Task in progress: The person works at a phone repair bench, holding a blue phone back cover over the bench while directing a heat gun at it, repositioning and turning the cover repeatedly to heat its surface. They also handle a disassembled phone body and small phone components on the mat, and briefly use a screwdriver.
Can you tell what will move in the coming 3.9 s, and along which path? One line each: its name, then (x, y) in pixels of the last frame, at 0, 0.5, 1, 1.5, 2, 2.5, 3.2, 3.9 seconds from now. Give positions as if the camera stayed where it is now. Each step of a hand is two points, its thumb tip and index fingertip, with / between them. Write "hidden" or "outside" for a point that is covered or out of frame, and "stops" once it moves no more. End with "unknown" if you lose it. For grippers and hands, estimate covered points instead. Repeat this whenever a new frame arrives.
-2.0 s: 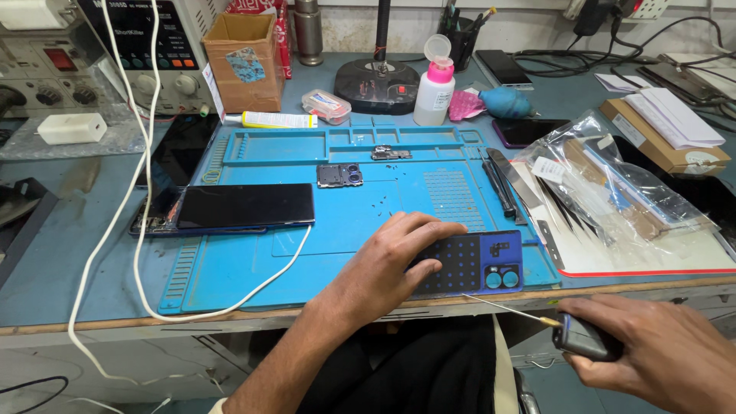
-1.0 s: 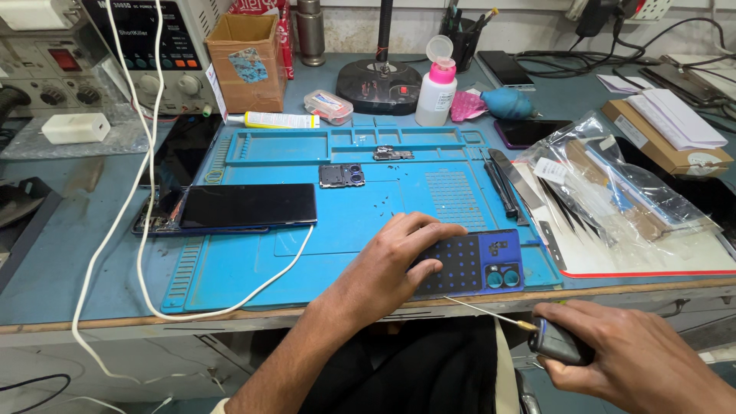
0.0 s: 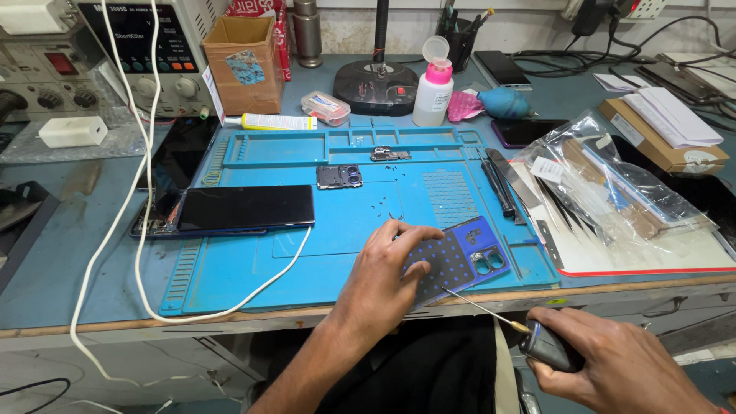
dark handheld tool with thin metal rod: (550, 347) (549, 355) (548, 352) (548, 352) (557, 348) (553, 353) (545, 357) (535, 367)
left hand: (428, 269)/(440, 236) (424, 268)/(430, 236) (425, 241)/(419, 225) (427, 237)/(419, 222) (428, 236)/(421, 221) (429, 234)/(425, 205) (427, 235)/(425, 208) (425, 237)/(424, 213)
right hand: (537, 368)/(540, 317) (537, 371)/(537, 326) (536, 372)/(533, 321) (535, 373)/(538, 323) (545, 368)/(551, 316) (541, 373)/(546, 321) (532, 376)/(535, 328) (528, 386)/(523, 338)

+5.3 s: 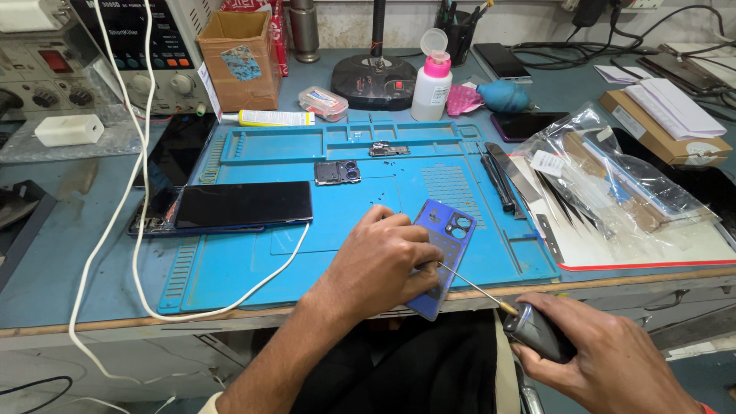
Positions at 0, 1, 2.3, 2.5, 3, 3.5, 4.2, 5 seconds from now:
dark handheld tool with thin metal rod: (536, 331) (563, 347) (556, 353) (558, 350) (561, 348) (560, 354) (567, 348) (569, 343)
left hand: (433, 272)/(432, 261) (435, 269)/(427, 206) (434, 263)/(423, 208) (435, 261)/(426, 206) (436, 263)/(430, 207) (437, 259)/(430, 213) (438, 262)/(435, 213) (438, 260)/(438, 211)
right hand: (525, 351)/(528, 298) (550, 369)/(552, 315) (545, 377)/(545, 318) (549, 374)/(546, 317) (550, 369)/(548, 314) (547, 375)/(543, 318) (554, 368)/(552, 313) (559, 367)/(554, 308)

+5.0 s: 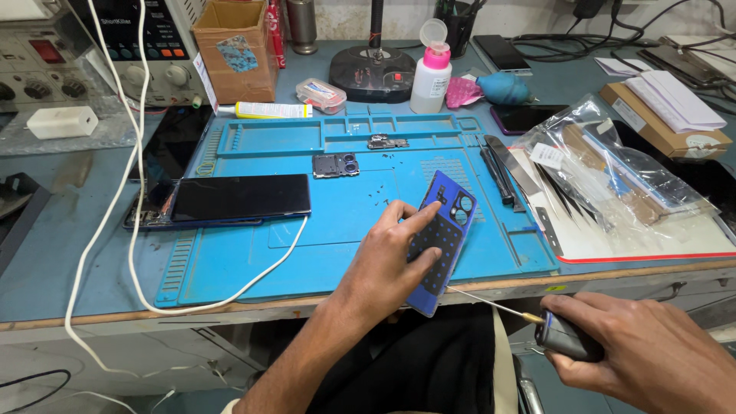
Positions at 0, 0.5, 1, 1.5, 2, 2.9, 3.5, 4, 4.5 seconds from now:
dark handheld tool with thin metal rod: (567, 336) (566, 330) (568, 329) (564, 341) (552, 346) (542, 355) (561, 340) (564, 334) (556, 334)
left hand: (437, 253)/(437, 204) (436, 253)/(435, 203) (437, 252)/(436, 203) (435, 251)/(435, 203) (435, 233)/(448, 190) (433, 230)/(447, 192) (435, 231)/(450, 190) (451, 244)/(461, 218) (432, 265)/(429, 269)
right hand: (557, 359)/(552, 301) (553, 351)/(555, 297) (555, 353)/(555, 298) (555, 363)/(548, 305) (539, 366)/(537, 310) (535, 377)/(533, 324) (552, 364)/(555, 311) (549, 355)/(547, 302) (543, 360)/(540, 300)

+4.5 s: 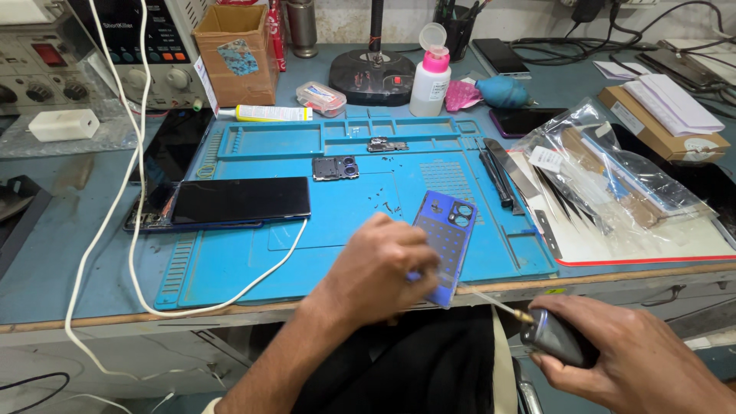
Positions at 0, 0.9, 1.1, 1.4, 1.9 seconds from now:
blue phone back cover: (440, 248) (430, 245) (435, 238) (433, 231) (426, 240)
dark handheld tool with thin metal rod: (555, 337) (570, 353) (564, 351) (527, 378) (518, 392)
left hand: (432, 268)/(429, 272) (441, 256)/(419, 169) (440, 246)/(431, 181) (435, 234)/(424, 169) (429, 251)/(419, 195)
right hand: (543, 363)/(539, 303) (563, 373)/(557, 317) (551, 371)/(552, 321) (508, 383)/(517, 344) (496, 392)/(506, 358)

